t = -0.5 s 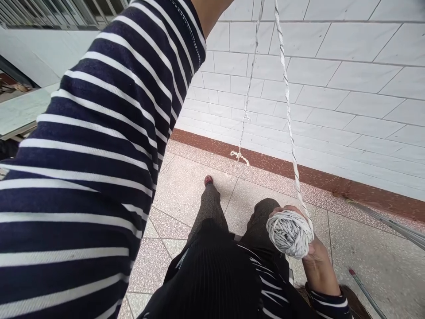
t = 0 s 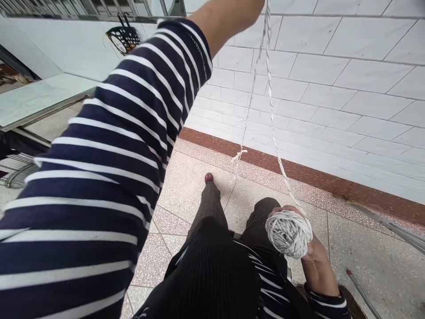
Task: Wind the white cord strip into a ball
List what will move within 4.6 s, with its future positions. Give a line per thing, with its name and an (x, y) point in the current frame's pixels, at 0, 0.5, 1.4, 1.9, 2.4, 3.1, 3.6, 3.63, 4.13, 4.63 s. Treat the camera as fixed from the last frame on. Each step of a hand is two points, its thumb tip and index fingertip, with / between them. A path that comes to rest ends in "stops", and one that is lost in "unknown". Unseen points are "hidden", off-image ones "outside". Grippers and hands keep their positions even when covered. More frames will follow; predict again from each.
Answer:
ball of white cord with loose strand: (289, 233) (269, 210) (254, 212) (254, 210) (272, 193) (277, 176) (258, 168) (260, 166) (259, 167) (270, 160)
right hand: (305, 245)/(284, 210) (277, 218)/(272, 198) (259, 218)/(255, 198) (258, 218)/(256, 196) (270, 202)/(270, 177) (271, 183)/(275, 162) (254, 172)/(257, 155) (255, 171)/(258, 154) (250, 174)/(255, 155) (262, 165)/(275, 149)

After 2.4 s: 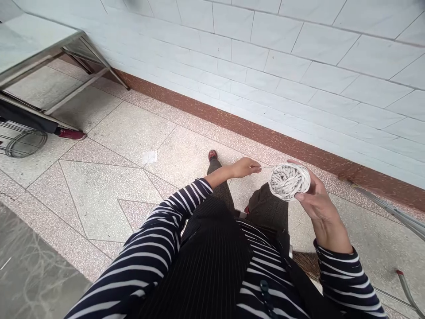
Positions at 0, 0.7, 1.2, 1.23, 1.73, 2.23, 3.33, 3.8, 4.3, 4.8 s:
ball of white cord with loose strand: (289, 182) (298, 163) (277, 153) (280, 151) (276, 151) (289, 143) (272, 179) (319, 168) (313, 159) (290, 169)
left hand: (261, 171)/(257, 176) (248, 176)/(251, 179) (269, 161)/(269, 161) (267, 160)/(267, 163) (248, 159)/(252, 161) (248, 179)/(254, 181) (254, 166)/(256, 170) (254, 155)/(256, 159) (245, 170)/(251, 171) (261, 183)/(260, 186)
right hand: (291, 194)/(291, 164) (299, 175)/(305, 149) (279, 161)/(281, 139) (280, 159)/(283, 138) (275, 163)/(282, 139) (281, 150)/(299, 130) (277, 190)/(272, 160) (321, 183)/(320, 153) (314, 169)/(320, 148) (288, 182)/(298, 153)

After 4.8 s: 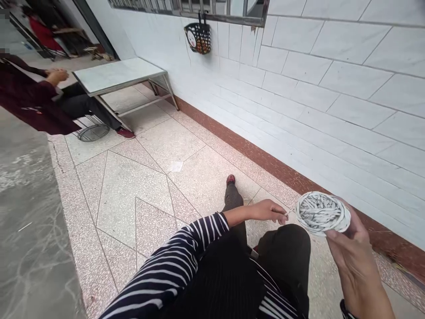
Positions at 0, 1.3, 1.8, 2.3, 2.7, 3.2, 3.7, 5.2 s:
ball of white cord with loose strand: (323, 214) outside outside outside outside outside outside outside
left hand: (286, 220)/(284, 223) (326, 81)/(332, 87) (342, 58)/(355, 67) (342, 64)/(354, 75) (343, 57)/(353, 69) (345, 43)/(349, 55) unknown

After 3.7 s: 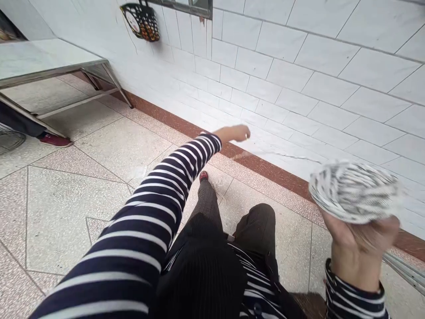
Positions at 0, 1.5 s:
ball of white cord with loose strand: (355, 191) (357, 171)
right hand: (364, 199)/(371, 172) (365, 180)/(384, 151)

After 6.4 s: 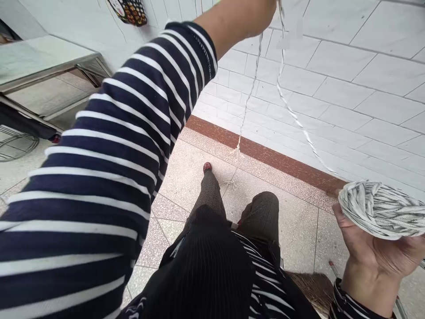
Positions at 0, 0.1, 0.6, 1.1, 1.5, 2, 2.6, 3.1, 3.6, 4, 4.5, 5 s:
ball of white cord with loose strand: (384, 209) (384, 210) (330, 201) (281, 190) (267, 205) (258, 212) (252, 211) (266, 203) (280, 198) (264, 213) (287, 208) (306, 211)
right hand: (403, 223)/(394, 195) (402, 223)/(395, 197) (340, 202)/(335, 180) (287, 191)/(284, 175) (275, 209)/(270, 195) (268, 217)/(261, 199) (263, 221)/(254, 194) (275, 209)/(270, 190) (285, 204)/(285, 185) (276, 223)/(268, 191) (298, 217)/(287, 186) (320, 212)/(310, 185)

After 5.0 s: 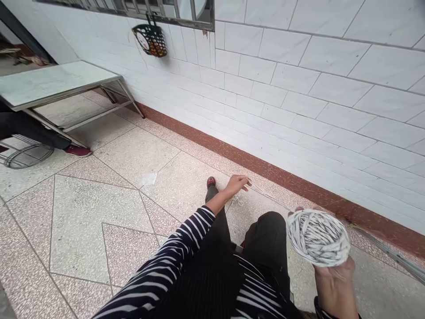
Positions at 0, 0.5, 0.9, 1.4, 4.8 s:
ball of white cord with loose strand: (318, 237) (328, 232) (312, 226) (322, 202) (322, 226)
left hand: (247, 182)/(251, 185) (242, 205)/(247, 209) (239, 197)/(243, 197) (243, 203)/(246, 206) (256, 172)/(257, 173)
right hand: (334, 241)/(320, 209) (343, 236)/(332, 216) (327, 228)/(321, 212) (323, 207)/(330, 192) (330, 245)/(313, 205)

